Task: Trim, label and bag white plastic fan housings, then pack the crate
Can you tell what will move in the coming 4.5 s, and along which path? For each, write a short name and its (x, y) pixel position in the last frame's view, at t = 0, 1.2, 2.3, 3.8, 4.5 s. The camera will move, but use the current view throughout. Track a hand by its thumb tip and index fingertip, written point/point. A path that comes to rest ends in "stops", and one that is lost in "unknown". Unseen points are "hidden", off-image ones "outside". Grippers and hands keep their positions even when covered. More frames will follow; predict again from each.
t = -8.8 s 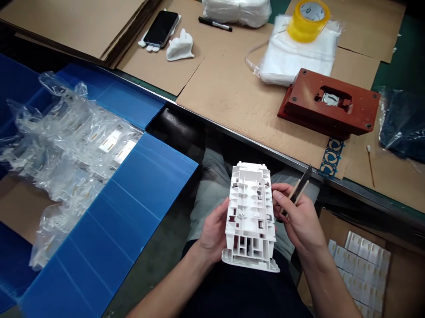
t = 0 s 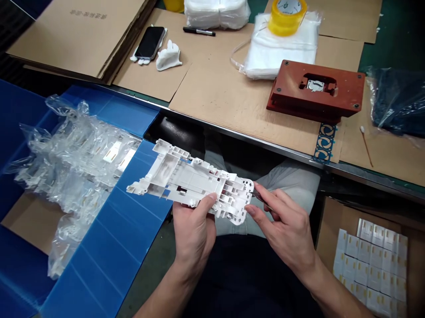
white plastic fan housing: (194, 183) (192, 184) (198, 181) (246, 250) (250, 235)
slim trimming knife: (260, 200) (259, 200) (283, 208) (321, 171) (289, 187)
left hand: (217, 189)/(189, 166) (217, 191)/(186, 166) (205, 184)/(198, 162) (220, 195)/(272, 233) (231, 197)/(264, 209)
right hand: (249, 208)/(253, 183) (243, 220)/(253, 188) (264, 210)/(269, 206) (276, 219)/(266, 192) (270, 187)/(269, 192)

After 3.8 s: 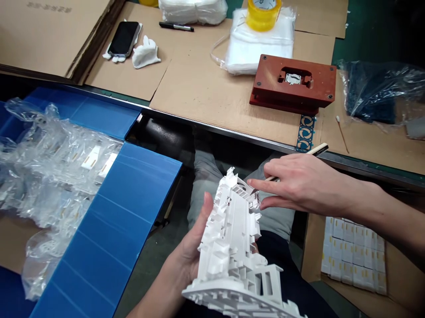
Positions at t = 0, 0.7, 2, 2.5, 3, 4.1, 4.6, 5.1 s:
white plastic fan housing: (232, 243) (236, 228) hidden hidden hidden (231, 201) (240, 214) (254, 218)
slim trimming knife: (299, 160) (272, 178) (356, 130) (407, 137) outside (285, 202) (353, 167) (348, 192)
wooden cotton swab: (343, 134) (343, 134) (365, 110) outside outside (247, 173) (323, 139) (292, 156)
left hand: (206, 192)/(257, 224) (216, 192)/(250, 202) unknown
right hand: (261, 210)/(251, 185) (255, 180)/(255, 185) (354, 136)/(346, 137) outside outside (263, 191)/(257, 189) (329, 158)/(330, 154) (313, 178)/(314, 168)

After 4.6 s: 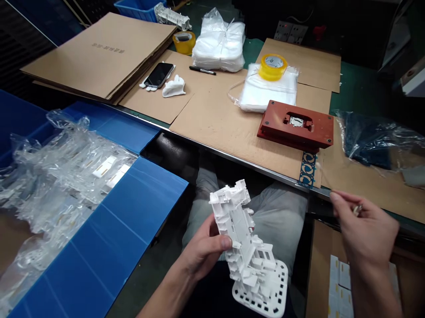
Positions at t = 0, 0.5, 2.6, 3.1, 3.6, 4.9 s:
white plastic fan housing: (246, 247) (260, 254) (273, 234) (266, 248) (258, 234) (248, 243)
slim trimming knife: (357, 210) (352, 238) hidden hidden hidden (273, 227)
wooden cotton swab: (325, 178) (297, 194) (372, 179) stops
left hand: (233, 242)/(241, 213) (247, 252)/(248, 211) (256, 207)/(277, 211) (246, 206)/(280, 216) (239, 203)/(266, 206) (234, 211)/(254, 217)
right hand: (332, 198)/(334, 193) (317, 218)/(318, 208) unknown

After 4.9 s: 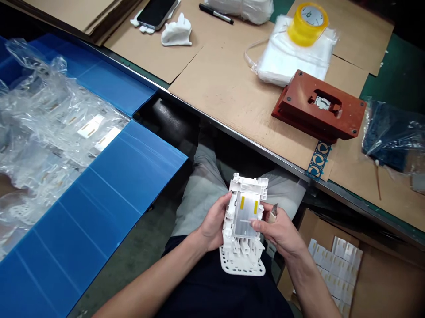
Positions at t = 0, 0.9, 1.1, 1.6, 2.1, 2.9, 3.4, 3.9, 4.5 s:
white plastic fan housing: (244, 225) (241, 216) (244, 215) (241, 216) (240, 217) (236, 210) (239, 217) (235, 213) (240, 211)
slim trimming knife: (273, 214) (258, 228) (262, 229) (259, 227) (258, 229) (333, 179) (336, 175) (404, 204) (285, 239)
metal plate with yellow strips: (248, 215) (239, 216) (243, 216) (240, 213) (240, 214) (233, 199) (237, 205) (235, 203) hidden
dark blue fan gasket sticker: (315, 170) (315, 170) (315, 170) (315, 170) (315, 170) (314, 171) (316, 169) (387, 167) (246, 214)
left hand: (234, 193)/(252, 201) (246, 225)/(238, 196) (250, 228)/(239, 195) (248, 224)/(239, 194) (247, 223)/(239, 194) (245, 203)/(233, 186) (245, 209)/(232, 192) (243, 211)/(233, 192) (237, 207)/(227, 209)
right hand: (252, 224)/(246, 206) (245, 220)/(243, 210) (246, 221)/(245, 209) (245, 219)/(244, 208) (243, 217)/(242, 209) (317, 175)/(316, 171) (318, 171)/(322, 167) (385, 174)/(405, 170) (259, 223)/(270, 197)

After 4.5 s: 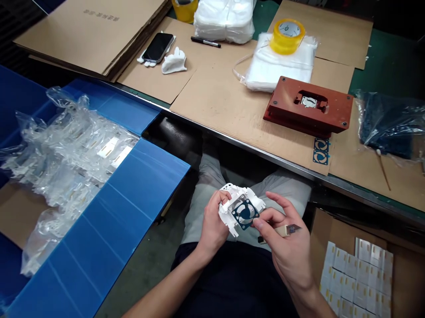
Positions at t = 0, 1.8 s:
white plastic fan housing: (240, 210) (230, 199)
dark blue fan gasket sticker: (244, 212) (225, 195)
left hand: (237, 207)/(228, 209) (245, 207)/(235, 197)

